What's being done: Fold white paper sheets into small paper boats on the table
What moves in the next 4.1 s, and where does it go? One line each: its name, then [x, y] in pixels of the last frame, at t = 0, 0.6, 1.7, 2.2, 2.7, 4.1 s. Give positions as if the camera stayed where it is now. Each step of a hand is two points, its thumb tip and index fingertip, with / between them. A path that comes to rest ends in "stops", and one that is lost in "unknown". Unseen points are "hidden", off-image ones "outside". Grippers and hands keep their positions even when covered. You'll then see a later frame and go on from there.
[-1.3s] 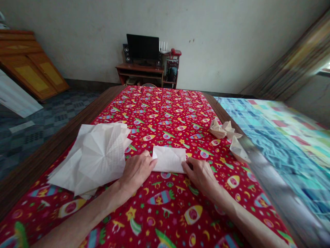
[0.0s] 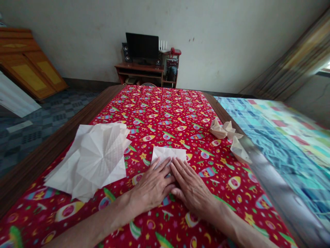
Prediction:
cream paper boat: [230, 131] [230, 131] hidden hidden [228, 130] [224, 128]
left hand: [175, 186]/[182, 175] [159, 183]/[170, 173] stops
right hand: [172, 190]/[171, 166] [186, 179]/[178, 169] [219, 127]/[218, 128] [215, 123]/[218, 127] [231, 127]/[235, 132] [225, 127]/[225, 129]

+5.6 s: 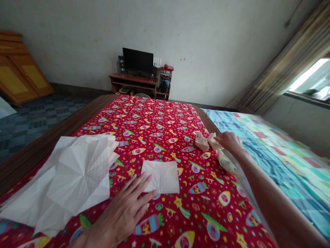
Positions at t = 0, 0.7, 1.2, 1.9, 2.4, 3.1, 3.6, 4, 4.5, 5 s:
white folded paper sheet: [161, 177] [161, 177] [161, 177] [161, 177] [160, 177] [159, 177] [157, 181] [161, 186] [155, 192] [155, 186]
left hand: [144, 202]/[158, 192] [144, 202]/[158, 192] [145, 201]/[158, 190] [134, 205]/[146, 191] [152, 190]/[159, 181] [143, 195]/[147, 193] [142, 188]/[155, 183] [147, 202]/[155, 195] [138, 201]/[150, 198] [139, 195]/[145, 196]
right hand: [216, 137]/[219, 141] [210, 139]/[211, 141] [201, 148]/[202, 155] [176, 216]/[170, 192] [162, 193]/[161, 192] [169, 195]/[163, 190] [172, 195]/[164, 191] [170, 199]/[163, 198] [172, 198]/[165, 198] [172, 196]/[167, 197]

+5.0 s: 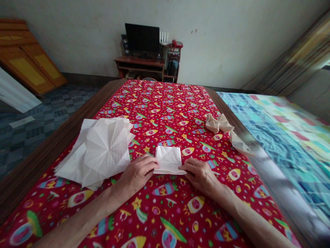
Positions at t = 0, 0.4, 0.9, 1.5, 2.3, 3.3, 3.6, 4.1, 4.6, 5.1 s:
left hand: [156, 167]/[161, 168] [154, 172]/[161, 165] [157, 164]/[157, 167] [159, 157]/[154, 162] [172, 172]/[178, 159] [163, 178]/[168, 163] [165, 176]/[169, 161] [166, 164]/[169, 151] [155, 177]/[163, 165] [152, 166]/[163, 152]
right hand: [184, 170]/[179, 170] [185, 173]/[181, 172] [182, 167]/[183, 172] [179, 159]/[186, 168] [179, 156]/[185, 164] [179, 188]/[175, 166] [172, 182]/[169, 164] [175, 169]/[174, 153] [183, 168]/[180, 162] [181, 164]/[182, 167]

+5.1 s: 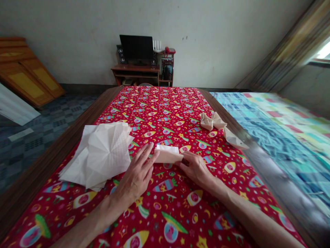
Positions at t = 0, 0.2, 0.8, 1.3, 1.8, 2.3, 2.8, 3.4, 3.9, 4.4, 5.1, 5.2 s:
white folded paper sheet: [168, 154] [173, 142] [169, 157] stops
left hand: [151, 165]/[160, 150] [152, 155]/[159, 138] [162, 170]/[168, 170] [167, 169]/[167, 172] [164, 165]/[158, 170] [163, 167]/[157, 172] [164, 162]/[160, 168] [164, 162]/[159, 168] [166, 165]/[170, 159] [158, 178]/[171, 166] [147, 181]/[158, 174] [155, 178]/[165, 170]
right hand: [179, 161]/[180, 163] [186, 152]/[183, 154] [179, 168]/[175, 168] [179, 168]/[178, 170] [178, 165]/[180, 168] [178, 166]/[174, 167] [179, 166]/[173, 166] [179, 166]/[173, 166] [178, 170]/[173, 168] [179, 171]/[173, 167] stops

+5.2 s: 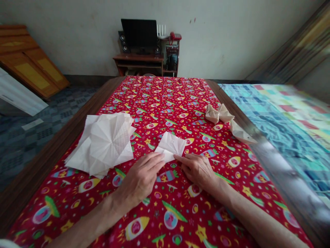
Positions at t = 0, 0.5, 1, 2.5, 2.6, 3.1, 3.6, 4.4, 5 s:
white folded paper sheet: [170, 147] [171, 146] [178, 151] [175, 148] [174, 148] [173, 146] [173, 147] [176, 147] [177, 147]
left hand: [157, 168]/[166, 162] [164, 164]/[172, 160] [166, 152]/[173, 151] [160, 164]/[172, 157] [160, 164]/[172, 157] [159, 163]/[173, 155] [161, 166]/[173, 159] [161, 167]/[175, 160] [173, 160]/[175, 160]
right hand: [183, 164]/[175, 157] [185, 142]/[182, 134] [182, 168]/[179, 166] [180, 161]/[179, 163] [180, 156]/[181, 159] [177, 150]/[181, 154] [177, 150]/[181, 152] [182, 181]/[178, 159] [187, 160]/[185, 161]

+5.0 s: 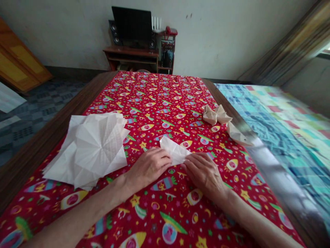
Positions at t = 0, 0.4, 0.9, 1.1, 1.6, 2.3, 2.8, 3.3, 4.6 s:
left hand: [171, 165]/[173, 165] [171, 158]/[175, 143] [171, 160]/[174, 142] [171, 159]/[176, 143] [171, 158]/[176, 145] [166, 145]/[166, 142] [166, 147]/[168, 147] [166, 153]/[168, 153] [155, 161]/[160, 150]
right hand: [185, 165]/[183, 167] [186, 159]/[192, 157] [186, 159]/[191, 159] [184, 159]/[190, 157] [183, 156]/[185, 157] [181, 148]/[183, 151] [185, 151]/[184, 154] [188, 156]/[183, 156] [191, 165]/[185, 156]

